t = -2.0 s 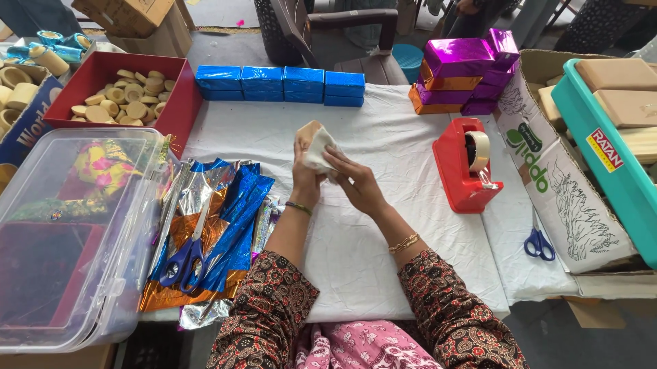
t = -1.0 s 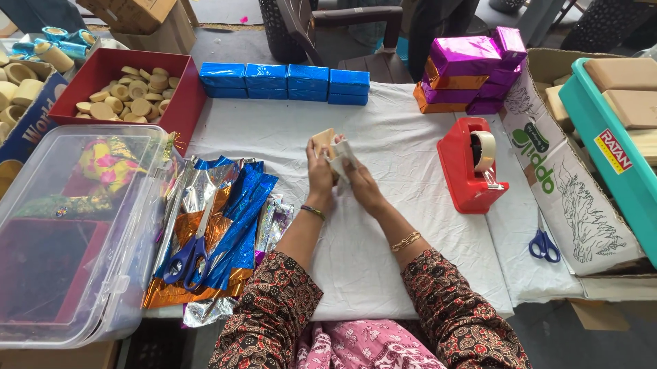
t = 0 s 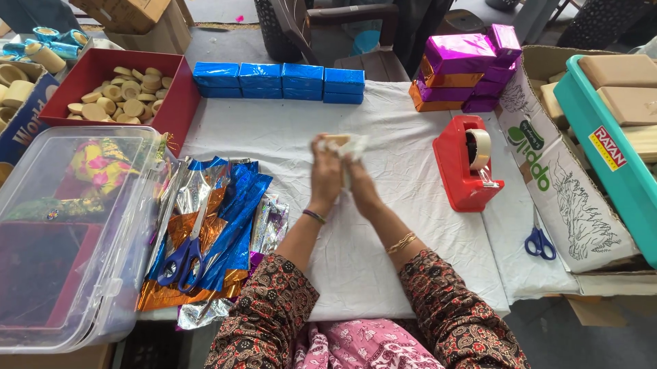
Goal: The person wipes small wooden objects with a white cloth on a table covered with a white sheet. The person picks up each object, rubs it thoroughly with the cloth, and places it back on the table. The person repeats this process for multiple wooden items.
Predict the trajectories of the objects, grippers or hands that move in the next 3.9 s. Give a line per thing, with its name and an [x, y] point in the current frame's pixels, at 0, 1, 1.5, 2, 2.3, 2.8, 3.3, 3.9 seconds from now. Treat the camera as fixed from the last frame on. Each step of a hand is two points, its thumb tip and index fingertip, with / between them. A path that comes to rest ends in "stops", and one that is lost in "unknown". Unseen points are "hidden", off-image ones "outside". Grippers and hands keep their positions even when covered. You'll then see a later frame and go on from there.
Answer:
rectangular wooden block: [340, 156] [349, 176] [358, 182] [355, 177] [321, 152] [338, 164] [348, 170] [328, 157]
small white wiping cloth: [352, 149] [361, 144] [364, 147] [355, 143] [336, 161] [347, 155] [360, 150] [340, 162]
left hand: [339, 150]/[330, 135] [344, 154]/[343, 148] [351, 160]/[347, 152] [344, 154]/[341, 146] [316, 142]/[317, 138] [327, 145]/[328, 140] [337, 147]/[337, 142] [322, 144]/[324, 139]
right hand: [355, 152]/[346, 146] [359, 146]/[347, 149] [365, 147]/[354, 147] [361, 148]/[346, 150] [337, 161]/[326, 164] [348, 152]/[338, 154] [354, 153]/[342, 159] [344, 159]/[339, 155]

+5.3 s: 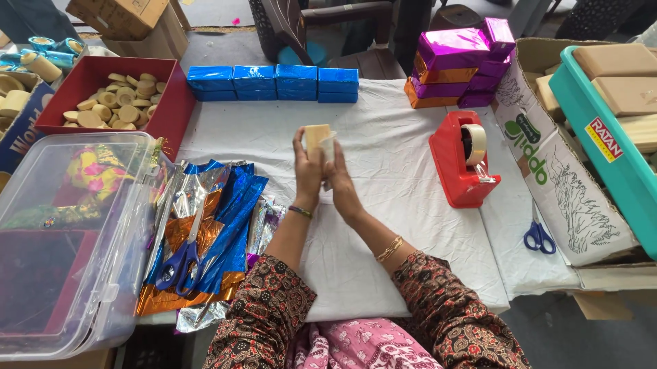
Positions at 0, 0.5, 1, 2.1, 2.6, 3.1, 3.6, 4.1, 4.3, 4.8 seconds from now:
rectangular wooden block: [317, 141] [309, 139] [342, 162] [354, 170] [365, 170] [348, 168] [311, 144] [322, 151] [330, 157] [304, 147]
small white wiping cloth: [328, 149] [319, 156] [346, 145] [360, 155] [365, 147] [353, 148] [324, 165] [332, 163] [337, 152] [321, 162]
left hand: [324, 151]/[305, 129] [311, 143]/[298, 129] [341, 151]/[331, 137] [351, 157]/[346, 142] [359, 159]/[351, 142] [339, 152]/[336, 145] [306, 138]/[301, 131] [319, 141]/[314, 133] [321, 144]/[316, 136] [302, 144]/[295, 139]
right hand: [336, 159]/[338, 140] [331, 159]/[326, 136] [353, 145]/[351, 128] [364, 144]/[363, 125] [370, 143]/[368, 122] [354, 146]/[360, 126] [331, 157]/[331, 138] [336, 156]/[335, 140] [345, 151]/[343, 136] [323, 166]/[331, 141]

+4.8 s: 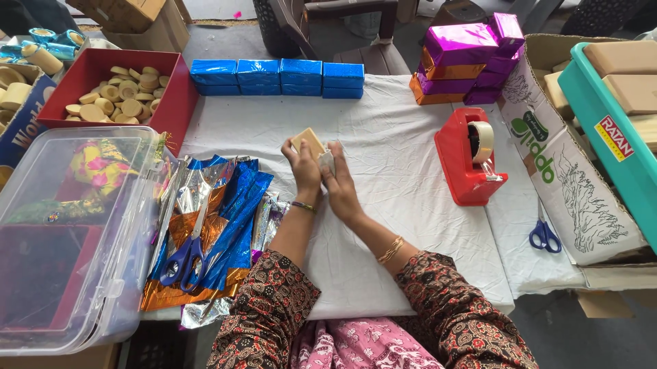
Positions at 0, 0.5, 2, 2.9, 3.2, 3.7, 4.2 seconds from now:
rectangular wooden block: [309, 146] [366, 159] [371, 168] [323, 142] [366, 167] [370, 169] [338, 151]
small white wiping cloth: [326, 162] [388, 141] [382, 134] [337, 158] [375, 142] [379, 136] hidden
left hand: [307, 143]/[300, 138] [361, 155]/[356, 153] [363, 159]/[349, 139] [325, 141]/[310, 127] [362, 159]/[351, 141] [362, 155]/[350, 140] [334, 140]/[343, 140]
right hand: [328, 166]/[337, 140] [405, 131]/[386, 137] [385, 137]/[378, 121] [341, 155]/[346, 133] [378, 139]/[366, 131] [380, 136]/[380, 120] [347, 155]/[345, 129]

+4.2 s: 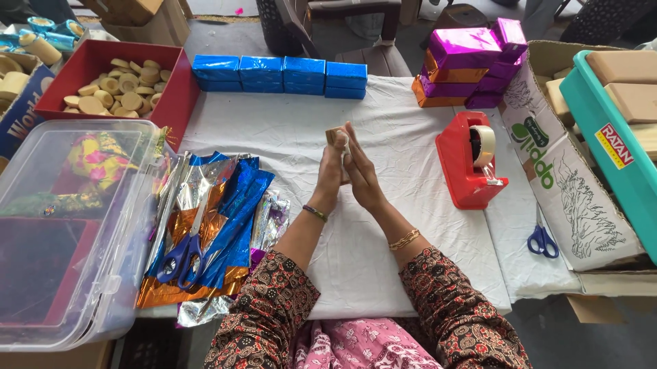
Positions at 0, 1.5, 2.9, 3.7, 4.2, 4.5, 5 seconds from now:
rectangular wooden block: [338, 150] [339, 151] [332, 159] [348, 164] [347, 165] [301, 154] [329, 203]
small white wiping cloth: hidden [351, 146] [332, 137] [351, 141] [353, 147] [313, 178] [346, 156]
left hand: [334, 139]/[343, 139] [354, 150]/[342, 146] [312, 135]/[320, 130] [332, 137]/[338, 129] [333, 140]/[338, 136] [281, 142]/[287, 138] [325, 177]/[326, 175]
right hand: [347, 154]/[346, 128] [334, 117]/[337, 98] [340, 155]/[336, 134] [354, 154]/[350, 147] [357, 156]/[353, 148] [325, 186]/[316, 178] [352, 153]/[346, 145]

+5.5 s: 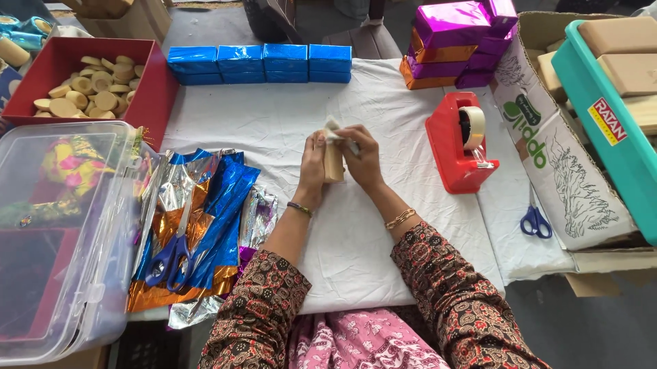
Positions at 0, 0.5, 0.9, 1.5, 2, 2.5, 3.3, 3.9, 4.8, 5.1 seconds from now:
rectangular wooden block: [333, 160] [326, 149] [339, 166] [318, 147] [310, 139] [322, 145] [319, 140] [333, 155] [343, 162] [329, 159]
small white wiping cloth: [338, 133] [338, 139] [339, 138] [333, 148] [313, 154] [323, 151] [330, 160] [344, 155] [349, 134] [327, 148]
left hand: [314, 130]/[321, 127] [313, 132]/[318, 122] [330, 142]/[332, 131] [315, 136]/[317, 136] [306, 134]/[314, 140] [313, 136]/[319, 142] [310, 132]/[323, 138] [320, 136]/[329, 146] [326, 138]/[334, 125] [313, 134]/[326, 125]
right hand: [337, 144]/[332, 135] [339, 149]/[334, 141] [343, 146]/[339, 140] [341, 150]/[339, 144] [327, 161]/[322, 157] [329, 160]/[325, 156] [339, 161]/[335, 159] [342, 159]/[338, 154] [350, 145]/[347, 138] [332, 165]/[329, 160]

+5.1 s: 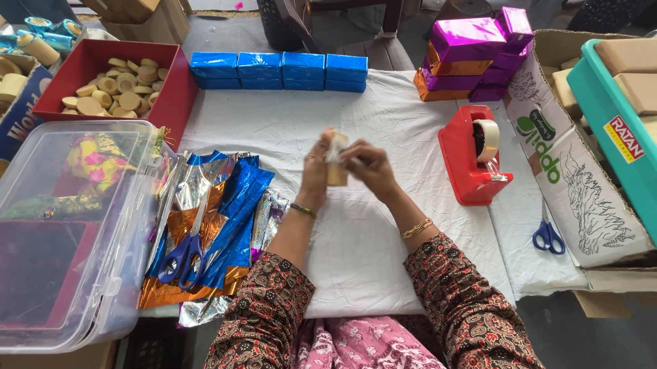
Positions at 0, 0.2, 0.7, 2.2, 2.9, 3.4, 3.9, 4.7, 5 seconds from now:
rectangular wooden block: [337, 162] [341, 163] [335, 162] [325, 148] [349, 169] [343, 166] [349, 167] [329, 146] [332, 154]
small white wiping cloth: [336, 151] [346, 138] [336, 143] [323, 170] [353, 141] [348, 143] [353, 139] [321, 163] [345, 141]
left hand: [322, 136]/[335, 129] [326, 136]/[341, 129] [317, 138]/[334, 137] [311, 136]/[327, 136] [332, 141]/[344, 136] [328, 137]/[342, 133] [331, 140]/[346, 138] [316, 135]/[331, 128] [316, 132]/[330, 122]
right hand: [341, 167]/[338, 162] [350, 151]/[350, 146] [348, 154]/[344, 149] [333, 174]/[331, 170] [353, 153]/[352, 150] [350, 156]/[348, 145] [354, 153]/[353, 143] [331, 176]/[326, 160] [349, 146]/[345, 137]

